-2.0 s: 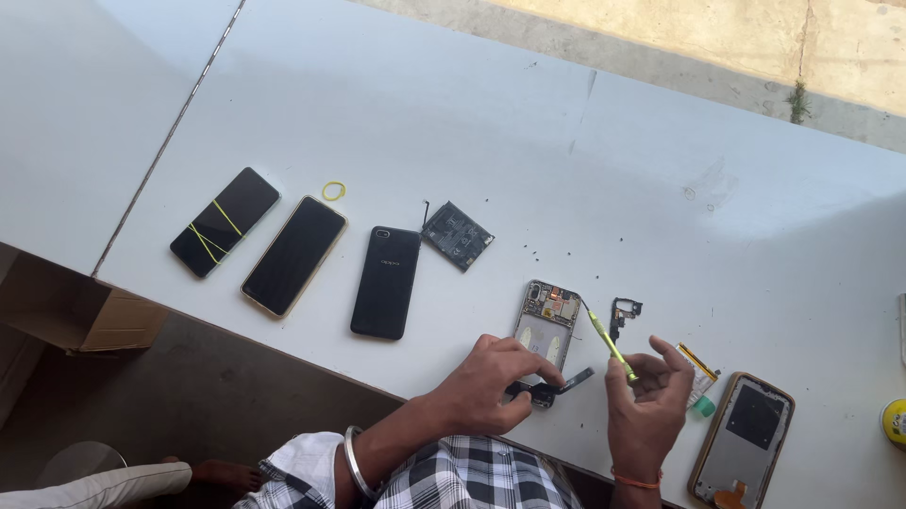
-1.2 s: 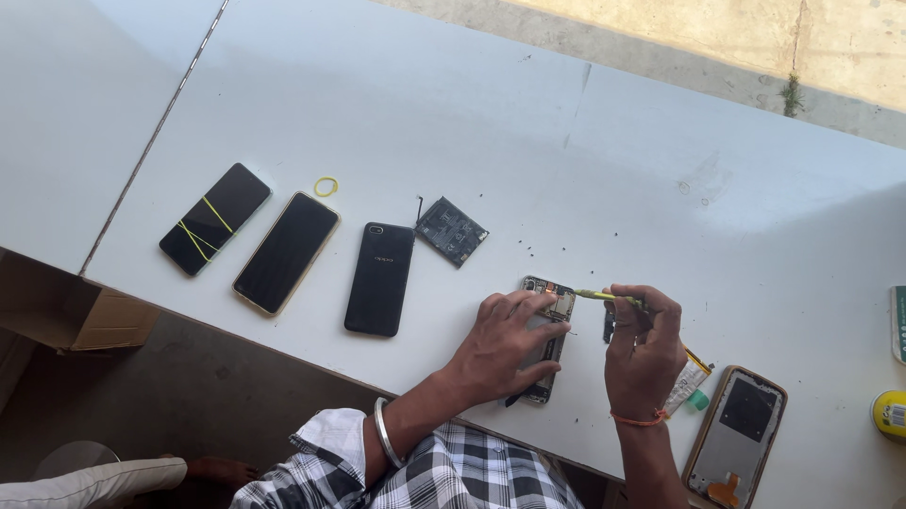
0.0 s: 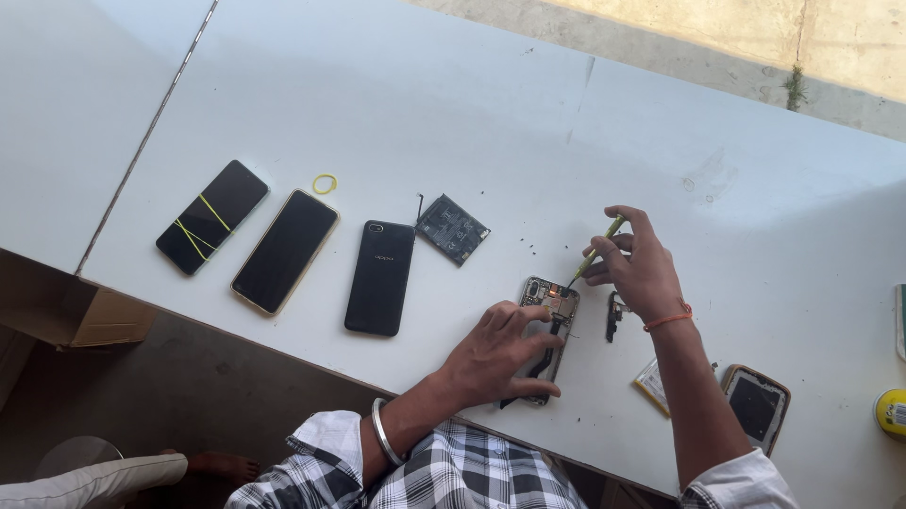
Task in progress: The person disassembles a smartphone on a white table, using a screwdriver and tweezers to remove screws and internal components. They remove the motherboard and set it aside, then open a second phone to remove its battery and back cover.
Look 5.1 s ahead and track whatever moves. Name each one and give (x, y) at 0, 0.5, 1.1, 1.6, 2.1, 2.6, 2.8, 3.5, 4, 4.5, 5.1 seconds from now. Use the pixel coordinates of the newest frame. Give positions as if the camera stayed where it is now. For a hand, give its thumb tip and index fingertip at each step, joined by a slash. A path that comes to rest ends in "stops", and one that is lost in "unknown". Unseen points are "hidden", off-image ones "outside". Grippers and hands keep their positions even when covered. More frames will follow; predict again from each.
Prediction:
opened smartphone chassis: (542, 339) (544, 342) (547, 340) (545, 341) (542, 357) (552, 354) (552, 373) (555, 400) (555, 400) (546, 355) (553, 360)
yellow-green screwdriver: (596, 250) (589, 254) (614, 280) (607, 275) (593, 314) (611, 351) (599, 345) (592, 371) (595, 372) (588, 363) hidden
left hand: (558, 401)/(555, 344) (559, 398)/(556, 344) (559, 400)/(556, 345) (561, 399)/(558, 344) (551, 341)/(536, 288) (559, 362)/(549, 332) (554, 347)/(548, 297) (534, 333)/(528, 324) (534, 325)/(532, 324) (524, 320)/(519, 279) (532, 326)/(529, 298)
right hand: (596, 239)/(607, 215) (594, 245)/(608, 222) (627, 268)/(650, 268) (614, 280)/(643, 273) (563, 333)/(586, 303) (573, 361)/(584, 346) (576, 347)/(571, 340) (565, 357)/(565, 346) (570, 360)/(566, 348) (604, 344)/(583, 321) (566, 348)/(566, 333)

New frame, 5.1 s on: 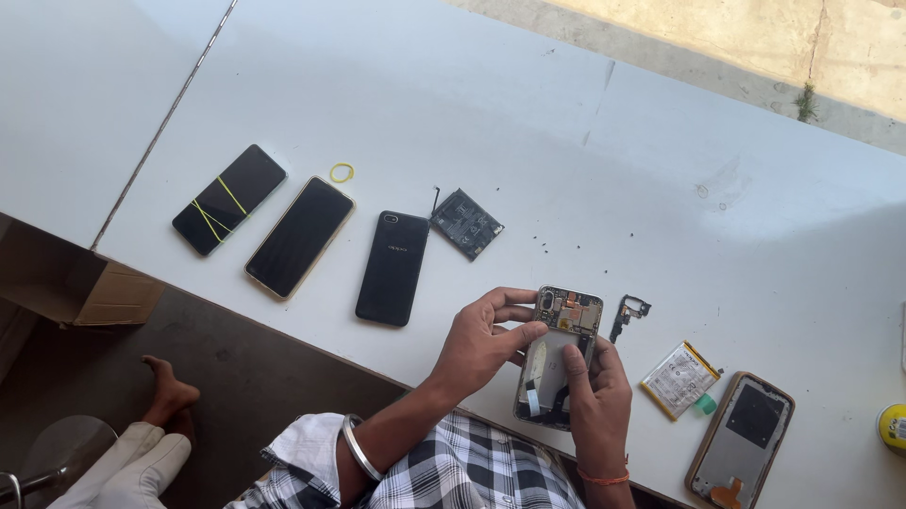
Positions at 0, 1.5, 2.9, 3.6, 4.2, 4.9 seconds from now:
opened smartphone chassis: (558, 359) (571, 375) (579, 388) (575, 396) (566, 370) (555, 352)
left hand: (540, 324)/(537, 297) (536, 316)/(542, 296) (539, 342)/(552, 340) (541, 366)/(549, 358) (540, 334)/(550, 313) (537, 313)/(549, 297)
right hand: (571, 348)/(572, 334) (588, 369)/(593, 349) (581, 357)/(578, 363) (571, 374)/(573, 366) (580, 349)/(581, 338) (727, 459)/(730, 464)

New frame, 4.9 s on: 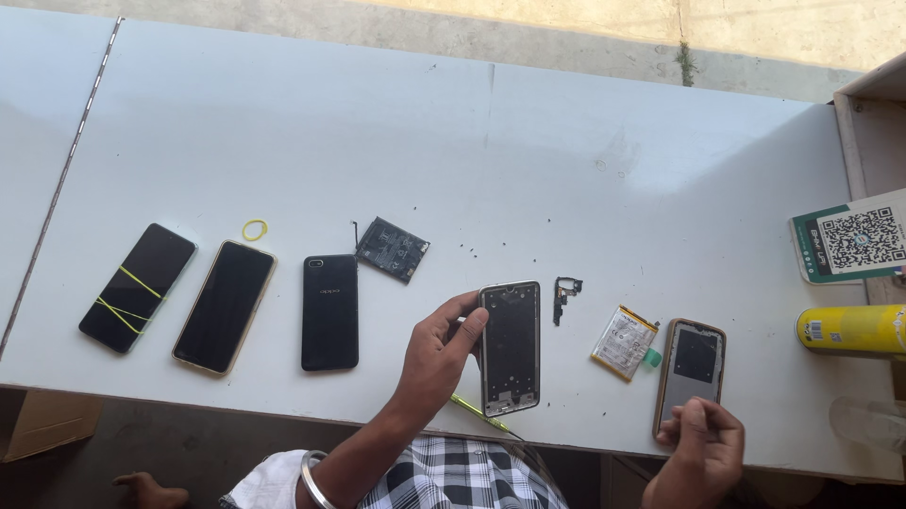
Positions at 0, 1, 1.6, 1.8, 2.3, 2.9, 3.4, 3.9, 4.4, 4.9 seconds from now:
opened smartphone chassis: (511, 348) (565, 330) (532, 309) (528, 306) (553, 314) (556, 315) (560, 343) (558, 352) (522, 339) (527, 305)
left hand: (484, 315)/(493, 296) (348, 298)/(347, 277) (358, 372)/(344, 378) (359, 366)/(342, 369) (328, 400)/(315, 382) (377, 466)/(350, 436) (437, 406)/(470, 363) (348, 441)/(324, 405) (521, 463)/(512, 462) (484, 392)/(490, 376)
right hand: (691, 399)/(695, 403) (536, 352)/(574, 302) (506, 344)/(544, 284) (506, 343)/(540, 272) (498, 341)/(549, 255) (512, 335)/(573, 270) (519, 369)/(580, 296) (510, 376)/(564, 303) (485, 356)/(542, 297) (513, 337)/(545, 281)

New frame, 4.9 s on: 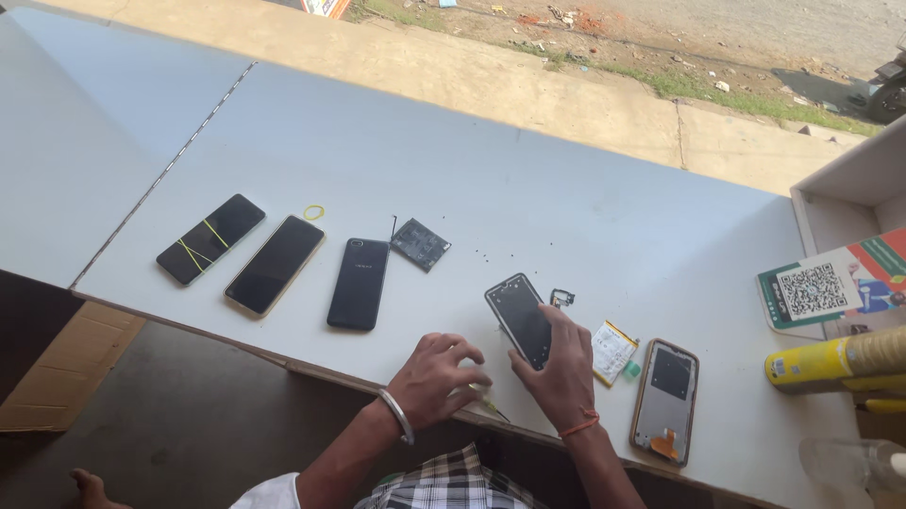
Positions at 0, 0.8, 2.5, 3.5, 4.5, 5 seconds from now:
opened smartphone chassis: (525, 322) (527, 346) (495, 356) (511, 356) (515, 372) (510, 369)
yellow-green screwdriver: (483, 399) (431, 300) (407, 256) stops
left hand: (476, 399)/(484, 382) (455, 333)/(453, 316) (469, 310)/(477, 313) (484, 340)/(488, 338) (503, 351)/(508, 331) (502, 323)/(499, 287)
right hand: (509, 352)/(543, 302) (503, 370)/(552, 331) (581, 432)/(656, 430) (474, 363)/(539, 302) (548, 370)/(503, 352) (539, 362)/(494, 338)

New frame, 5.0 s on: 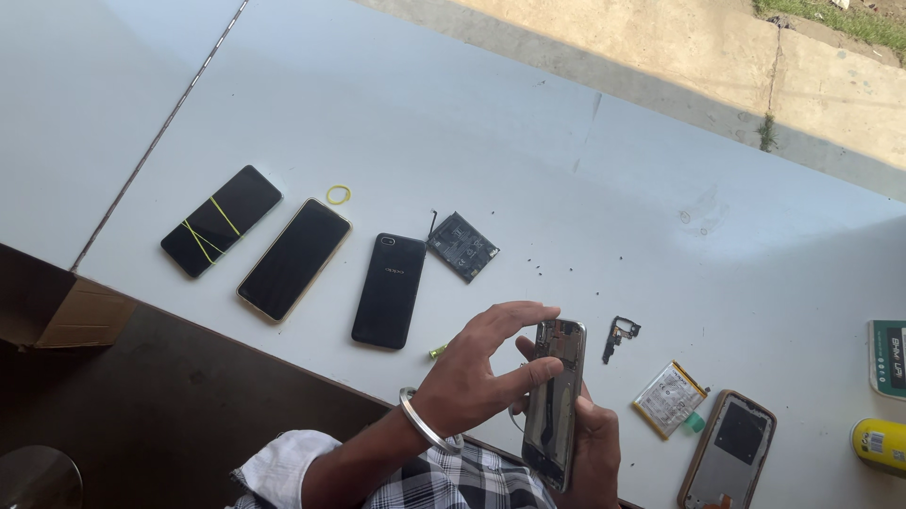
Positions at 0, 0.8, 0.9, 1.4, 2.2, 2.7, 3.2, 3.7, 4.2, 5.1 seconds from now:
opened smartphone chassis: (553, 404) (586, 416) (594, 414) (545, 371) (515, 369) (523, 379) (525, 385) (517, 386) (513, 385) (521, 375)
yellow-green screwdriver: (440, 349) (440, 349) (467, 335) (475, 332) (489, 342) stops
left hand: (556, 370)/(554, 312) (482, 350)/(475, 308) (473, 338)/(471, 311) (469, 333)/(461, 325) (534, 365)/(530, 335) (526, 337)/(516, 289) (529, 341)/(528, 305) (540, 375)/(524, 305) (533, 373)/(523, 306) (532, 375)/(532, 307)
right hand: (585, 393)/(535, 348) (602, 417)/(586, 365) (594, 424)/(594, 368) (562, 384)/(577, 344) (529, 376)/(549, 341) (552, 382)/(561, 348) (553, 388)/(560, 355) (528, 392)/(545, 360) (579, 399)/(578, 400) (494, 413)/(535, 359)

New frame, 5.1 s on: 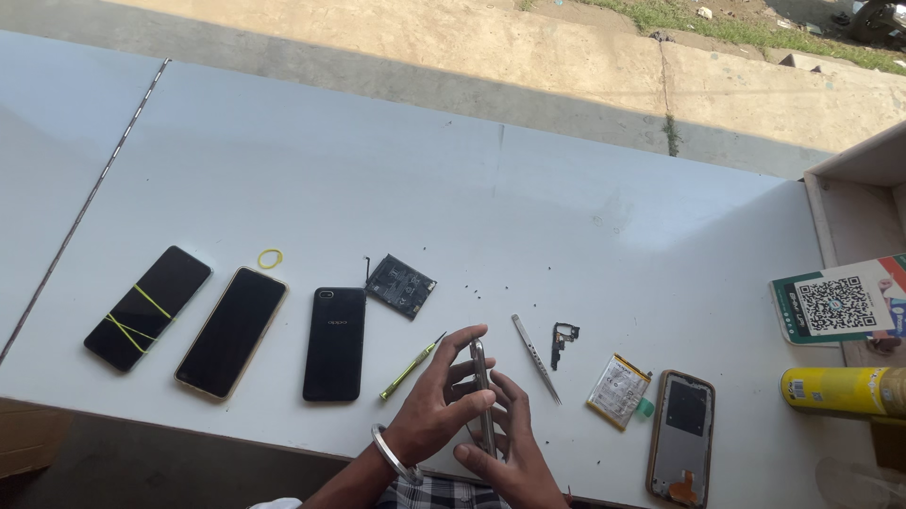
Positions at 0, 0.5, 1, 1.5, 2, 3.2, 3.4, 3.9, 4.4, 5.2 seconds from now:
opened smartphone chassis: (484, 399) (502, 397) (492, 397) (458, 391) (461, 396) (482, 417) (484, 417) (485, 417) (479, 415) (474, 403)
left hand: (490, 396)/(481, 331) (490, 381)/(489, 344) (488, 393)/(482, 340) (456, 363)/(443, 318) (462, 370)/(448, 326) (492, 389)/(478, 336) (495, 392)/(481, 336) (498, 394)/(482, 339) (500, 402)/(475, 335) (508, 415)/(458, 324)
right hand: (466, 443)/(499, 379) (480, 422)/(508, 373) (465, 427)/(497, 376) (539, 446)/(544, 441) (589, 388)/(598, 373) (529, 386)/(546, 373) (520, 387)/(533, 380) (520, 390)/(531, 385) (523, 391)/(534, 391) (544, 391)/(557, 393)

